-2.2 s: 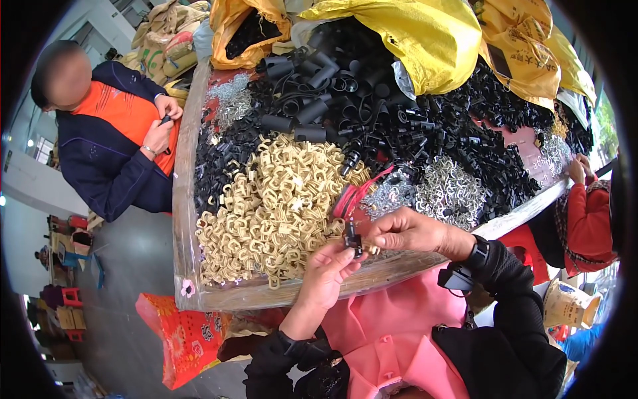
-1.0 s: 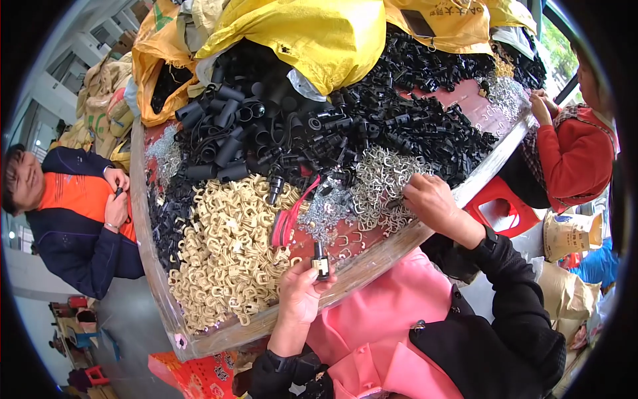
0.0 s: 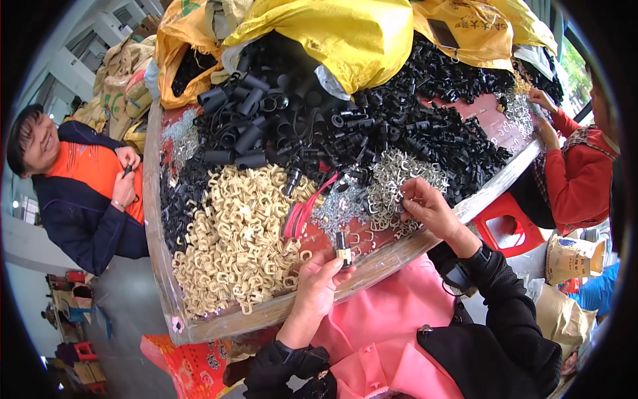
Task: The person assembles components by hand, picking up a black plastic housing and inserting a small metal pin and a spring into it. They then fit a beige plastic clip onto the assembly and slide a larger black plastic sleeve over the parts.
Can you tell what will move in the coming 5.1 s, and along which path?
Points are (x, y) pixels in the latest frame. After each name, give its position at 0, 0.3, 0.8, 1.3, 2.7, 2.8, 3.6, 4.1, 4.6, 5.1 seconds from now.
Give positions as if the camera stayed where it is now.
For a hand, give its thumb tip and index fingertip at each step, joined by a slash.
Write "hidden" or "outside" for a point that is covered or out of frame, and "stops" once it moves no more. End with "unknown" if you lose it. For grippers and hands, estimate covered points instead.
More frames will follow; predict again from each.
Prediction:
black plastic housing: (341, 247) (350, 246) (353, 261) (326, 248) (347, 261) (349, 261) (351, 262) (351, 277) stops
beige plastic clip: (344, 256) (353, 255) (348, 264) (320, 255) (338, 259) (341, 261) (345, 261) (339, 268) (333, 276) (343, 276)
black plastic sleeve: hidden hidden hidden hidden (370, 256) (372, 256) (370, 257) (379, 273) (378, 260) (372, 267)
U-shaped metal pin: (403, 211) (377, 241) hidden hidden hidden hidden hidden hidden hidden hidden
left hand: (336, 260)/(343, 252) (345, 260)/(350, 251) (344, 268)/(352, 257) (322, 260)/(331, 252) (340, 265)/(342, 251) (343, 265)/(345, 252) (348, 261)/(348, 252) (355, 283)/(353, 267) (337, 279)/(339, 263) (346, 281)/(344, 264)
right hand: (405, 203)/(400, 197) (388, 238)/(383, 232) (358, 272)/(352, 251) (345, 258)/(335, 242) (372, 274)/(360, 247) (372, 275)/(362, 248) (365, 273)/(360, 254) (387, 290)/(379, 263) (376, 278)/(370, 250) (372, 287)/(364, 260)

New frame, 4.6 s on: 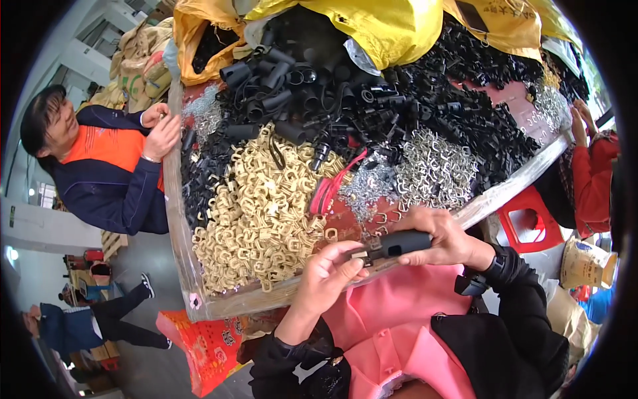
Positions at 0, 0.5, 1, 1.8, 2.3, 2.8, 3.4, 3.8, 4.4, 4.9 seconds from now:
black plastic sleeve: (406, 242) (399, 249) (390, 249) (402, 248) (450, 245) (472, 241) hidden hidden hidden hidden
black plastic housing: hidden hidden hidden hidden hidden hidden (322, 164) (338, 201) (349, 203) (349, 203)
left hand: (363, 259)/(366, 243) (372, 262)/(370, 244) (372, 252)/(372, 239) (394, 260)/(377, 212) (406, 255)/(398, 221) (364, 147)/(359, 134) (321, 170)/(315, 164) (329, 205)/(332, 181) (380, 217)/(377, 211) (369, 213)/(369, 214)
right hand: (403, 261)/(399, 231) (398, 270)/(392, 241) (384, 267)/(381, 242) (407, 284)/(376, 239) (455, 277)/(434, 249) (456, 256)/(453, 230) (385, 234)/(384, 221) (381, 216)/(382, 209) (385, 213)/(382, 218) (377, 218)/(379, 216)

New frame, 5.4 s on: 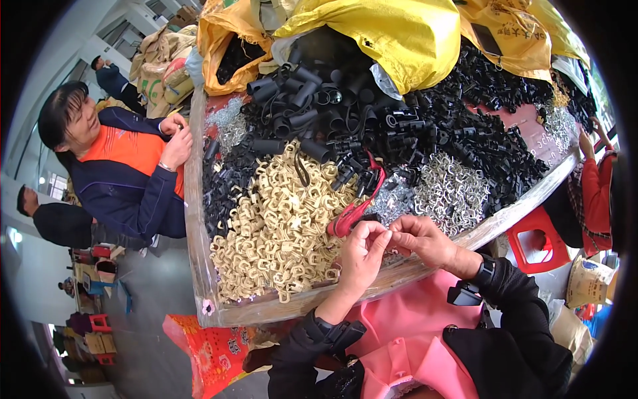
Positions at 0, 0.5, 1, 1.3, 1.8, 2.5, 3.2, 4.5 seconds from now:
left hand: (387, 233)/(384, 233) (385, 234)/(384, 239) (386, 232)/(384, 238) (385, 232)/(385, 240) (375, 228)/(379, 236) (391, 233)/(391, 237) (400, 236)/(399, 240) (397, 245)/(393, 242)
right hand: (392, 235)/(390, 241) (390, 242)/(389, 245) (392, 235)/(390, 241) (392, 236)/(391, 239) (396, 225)/(401, 218) (397, 234)/(394, 243) (405, 242)/(407, 247) (402, 237)/(400, 241)

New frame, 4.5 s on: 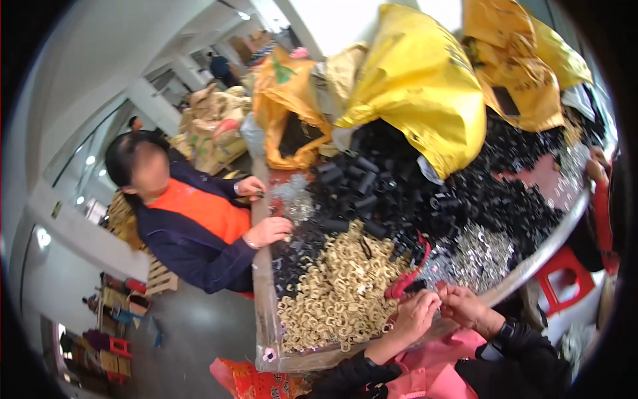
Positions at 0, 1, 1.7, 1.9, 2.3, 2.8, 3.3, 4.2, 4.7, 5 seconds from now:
black plastic housing: (416, 286) (416, 286) (411, 280) (409, 278) (434, 289) (432, 295) (431, 310) (434, 296) (434, 294) (440, 288)
U-shaped metal pin: hidden hidden hidden hidden hidden hidden hidden hidden (470, 260) (449, 284)
left hand: (439, 301)/(436, 298) (439, 306)/(436, 303) (422, 288)/(422, 278) (415, 282)/(410, 273) (419, 291)/(424, 287) (424, 304)/(429, 299) (429, 310)/(434, 306) (425, 303)/(431, 296) (425, 302)/(432, 296) (432, 297)/(438, 288)
right hand: (442, 294)/(441, 297) (441, 303)/(441, 314) (449, 282)/(449, 292) (448, 291)/(447, 297) (441, 300)/(441, 297) (440, 308)/(437, 303) (439, 308)/(441, 305) (478, 262)/(479, 258) (471, 260)/(472, 261) (451, 281)/(452, 282)

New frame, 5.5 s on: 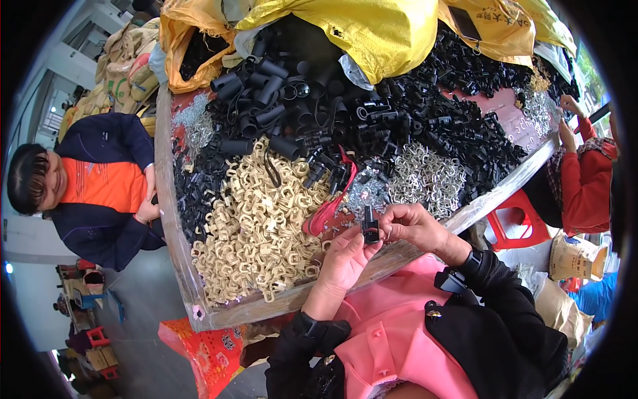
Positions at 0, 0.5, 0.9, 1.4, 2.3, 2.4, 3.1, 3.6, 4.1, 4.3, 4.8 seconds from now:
black plastic housing: (370, 226) (366, 232) (369, 238) (366, 238) (307, 249) (305, 249) (315, 234) (324, 236) (332, 239) (339, 239) (352, 239)
beige plastic clip: hidden hidden hidden hidden hidden hidden (329, 225) (336, 232) (346, 236) (354, 235) (353, 247)
left hand: (360, 237)/(370, 223) (356, 242)/(364, 231) (359, 248)/(366, 236) (358, 249)/(365, 238) (304, 259)/(307, 247) (301, 262)/(305, 249) (310, 248)/(314, 235) (327, 254)/(325, 232) (332, 255)/(330, 234) (333, 253)/(337, 236) (343, 253)/(353, 240)
right hand: (385, 225)/(385, 231) (385, 229)/(388, 234) (379, 247)/(385, 242) (376, 252)/(375, 242) (334, 204)/(331, 199) (333, 204)/(330, 199) (333, 221)/(336, 224) (340, 231)/(337, 233) (351, 239)/(350, 232) (362, 228)/(361, 229) (361, 243)/(362, 244)

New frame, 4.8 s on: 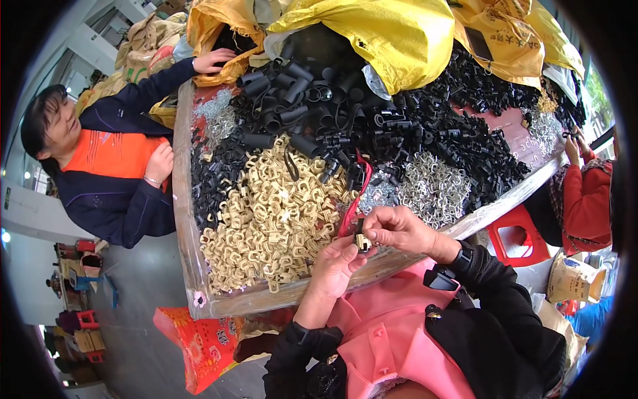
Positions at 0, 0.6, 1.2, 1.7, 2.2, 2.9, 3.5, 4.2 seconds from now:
black plastic housing: (361, 235) (352, 232) (358, 217) (366, 223) (366, 222) (371, 232) (309, 206) (356, 221)
beige plastic clip: (362, 241) (351, 239) (360, 226) (367, 230) (366, 230) (367, 234) (307, 216) (343, 223)
black plastic sleeve: (305, 146) (305, 146) (305, 146) (305, 146) (305, 146) (305, 146) (307, 145) (387, 207)
U-shaped metal pin: hidden hidden (385, 210) (374, 234) hidden hidden hidden hidden
left hand: (351, 247)/(361, 236) (355, 241)/(356, 232) (360, 229)/(357, 216) (364, 235)/(363, 222) (363, 235)/(366, 223) (364, 235)/(373, 226) (305, 215)/(304, 204) (337, 226)/(342, 215)
right hand: (370, 237)/(371, 239) (393, 214)/(395, 206) (389, 212)/(391, 219) (380, 238)/(382, 243) (372, 236)/(377, 244) (374, 238)/(373, 224) (321, 157)/(318, 138) (385, 223)/(379, 197)

